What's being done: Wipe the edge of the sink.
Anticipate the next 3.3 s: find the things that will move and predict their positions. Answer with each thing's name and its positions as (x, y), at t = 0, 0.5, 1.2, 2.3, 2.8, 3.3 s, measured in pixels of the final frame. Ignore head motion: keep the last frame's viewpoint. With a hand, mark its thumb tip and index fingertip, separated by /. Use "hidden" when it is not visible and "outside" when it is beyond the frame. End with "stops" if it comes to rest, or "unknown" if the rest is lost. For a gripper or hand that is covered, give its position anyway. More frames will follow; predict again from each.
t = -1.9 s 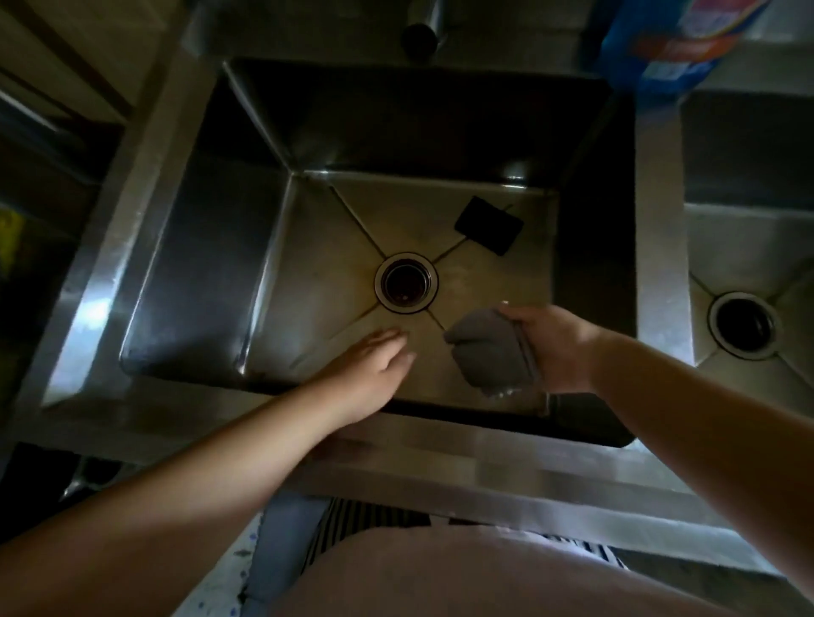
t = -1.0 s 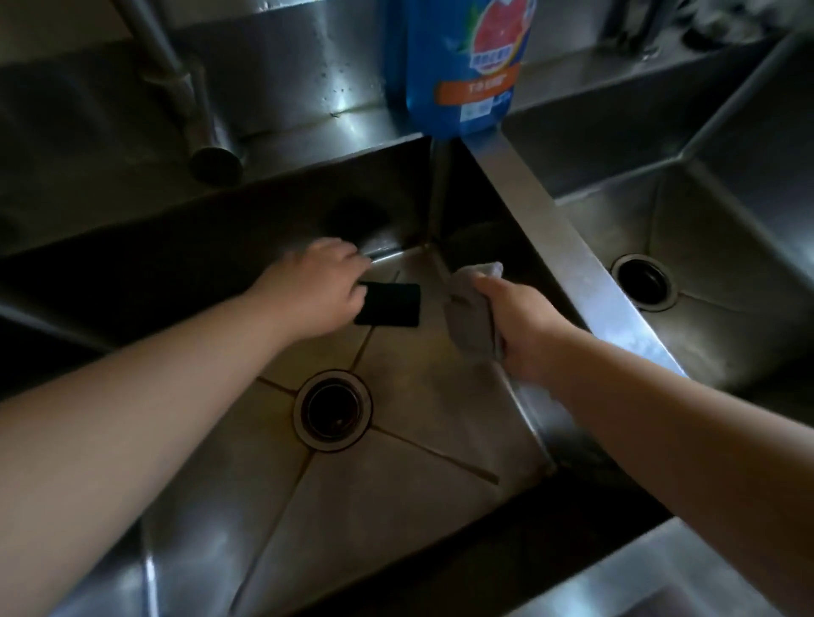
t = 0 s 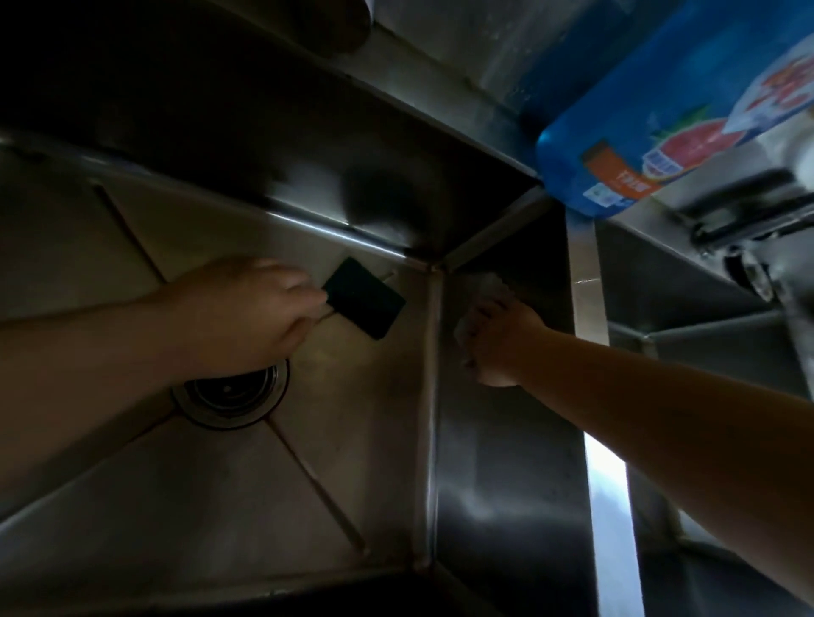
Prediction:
gray rag: (478, 312) (471, 313) (465, 328) (500, 285) (461, 336) (513, 372)
left hand: (318, 321)/(314, 311) (347, 316)/(312, 335) (352, 343)/(335, 357) (366, 318)/(349, 333) (376, 340)/(336, 357) (395, 350)/(356, 375)
right hand: (468, 363)/(459, 327) (473, 357)/(456, 299) (459, 366)/(457, 332) (488, 329)/(487, 268) (457, 373)/(489, 367) (499, 431)/(486, 365)

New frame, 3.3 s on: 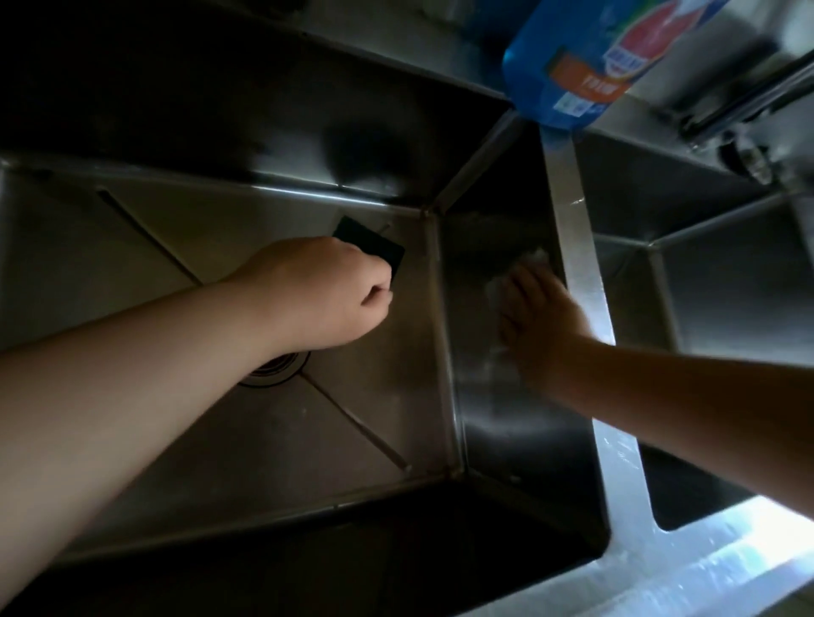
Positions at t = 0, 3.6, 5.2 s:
left hand: (394, 283)/(364, 309) (224, 125)/(226, 71) outside

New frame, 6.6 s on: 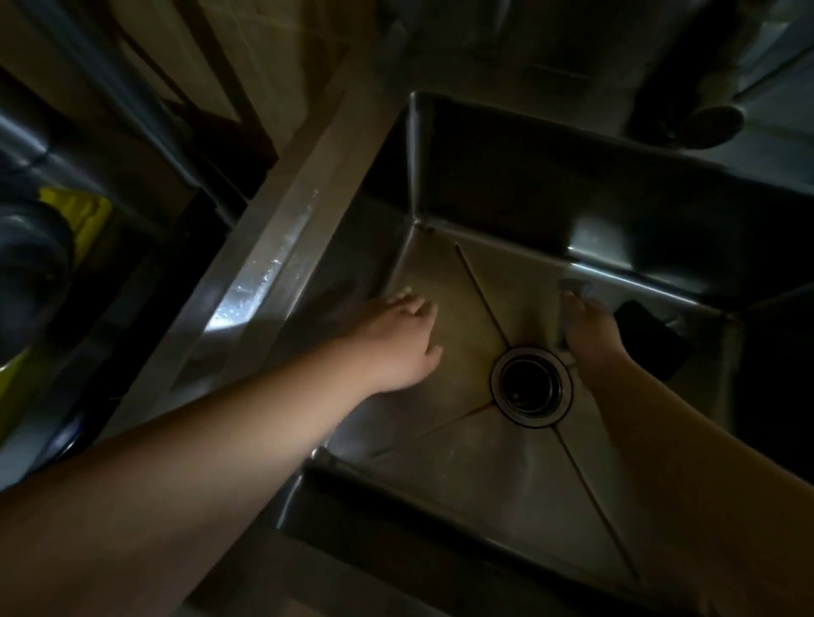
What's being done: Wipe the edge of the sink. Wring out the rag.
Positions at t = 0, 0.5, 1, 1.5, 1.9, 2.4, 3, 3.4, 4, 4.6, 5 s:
gray rag: (568, 312) (447, 260) (491, 278) (477, 310) (426, 277) (436, 309) (448, 352) (447, 364) (436, 418) (574, 390) (635, 391)
left hand: (444, 340)/(431, 289) (423, 388)/(391, 337) (425, 409)/(380, 357) (423, 417)/(380, 354) (420, 414)/(381, 357) (412, 360)/(402, 321) (319, 359)/(329, 325) (315, 356)/(338, 317) (313, 357)/(350, 318) (501, 330)/(488, 305) (633, 309)/(636, 355)
right hand: (564, 290)/(556, 297) (425, 278)/(427, 260) (462, 278)/(472, 258) (461, 326)/(464, 329) (404, 288)/(402, 265) unknown

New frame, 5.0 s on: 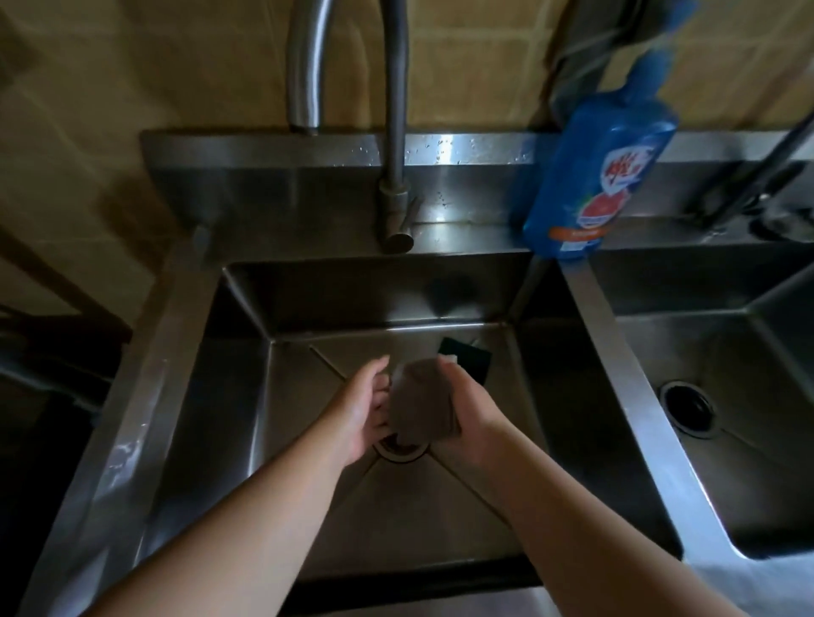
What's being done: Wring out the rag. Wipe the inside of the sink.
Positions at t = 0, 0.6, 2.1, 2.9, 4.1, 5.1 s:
gray rag: (422, 401) (417, 373) (424, 408) (380, 371) (320, 453) (364, 524)
left hand: (390, 356)/(406, 380) (333, 345)/(355, 369) (367, 376)/(369, 391) (305, 425)/(304, 412) (286, 451)/(277, 421) (301, 492)/(301, 455)
right hand: (434, 356)/(410, 376) (402, 354)/(404, 372) (446, 373)/(416, 383) (362, 375)/(364, 362) (322, 494)/(318, 487) (378, 543)/(373, 545)

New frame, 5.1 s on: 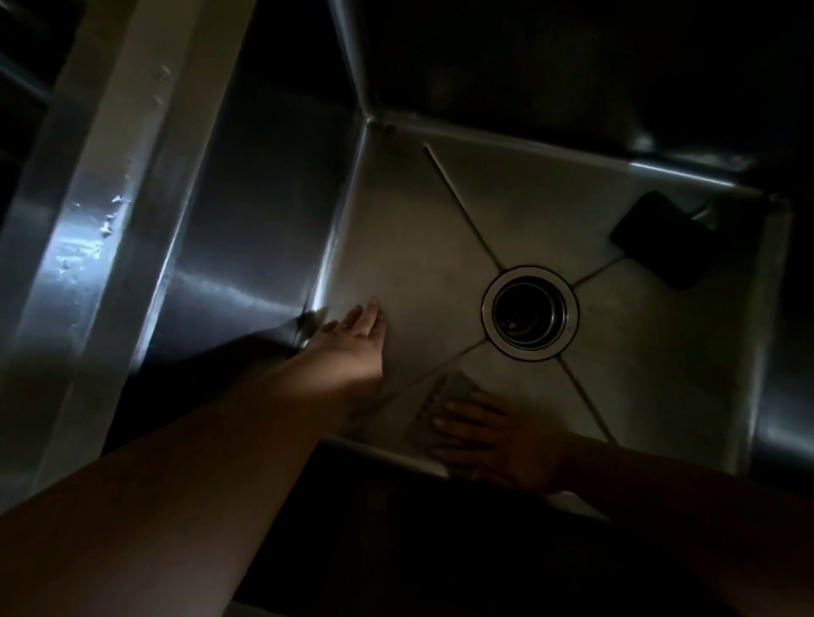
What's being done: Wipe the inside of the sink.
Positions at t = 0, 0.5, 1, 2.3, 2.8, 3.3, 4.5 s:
gray rag: (445, 415) (597, 384) (567, 248) (543, 392) (615, 303) (595, 312) (577, 284)
left hand: (375, 352)/(382, 302) (399, 333)/(408, 279) (412, 349)/(408, 286) (412, 354)/(428, 292) (451, 354)/(462, 298) (443, 340)/(454, 284) (482, 271)/(504, 253)
right hand: (463, 451)/(449, 439) (593, 416)/(567, 373) (536, 258)/(544, 232) (553, 427)/(547, 419) (571, 320)/(573, 288) (632, 291)/(594, 296) (573, 219)/(565, 259)

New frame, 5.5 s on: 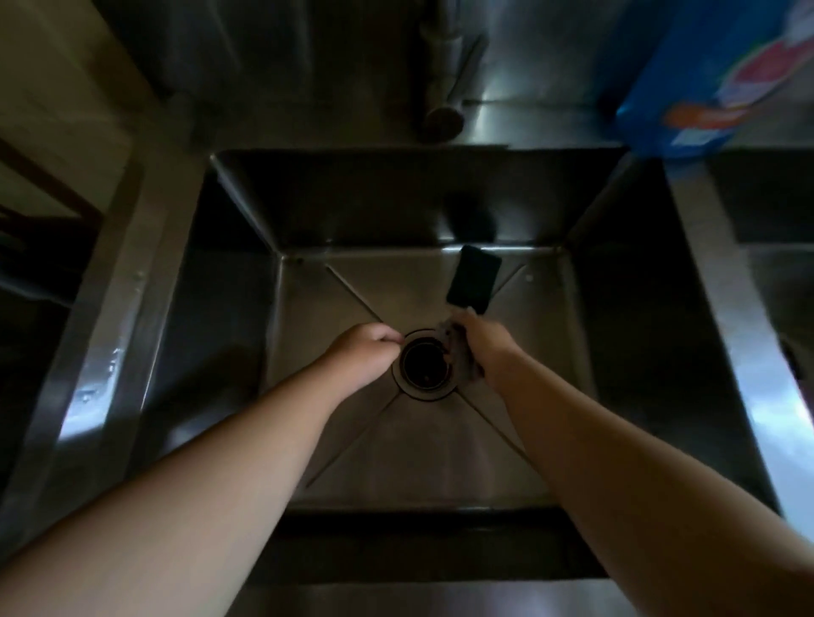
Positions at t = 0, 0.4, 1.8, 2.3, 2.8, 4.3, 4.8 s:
gray rag: (459, 349) (569, 371) (572, 260) (543, 300) (551, 311) (500, 372) (502, 380)
dark green scouring pad: (473, 279) (473, 279) (473, 279) (473, 279) (474, 270) (371, 291) (371, 291)
left hand: (397, 344)/(409, 335) (478, 344)/(500, 341) unknown
right hand: (455, 310)/(439, 332) (588, 331)/(570, 351) (564, 265)/(558, 251) (505, 308)/(520, 282) (519, 316)/(531, 291) (478, 406)/(476, 380) (488, 416)/(483, 408)

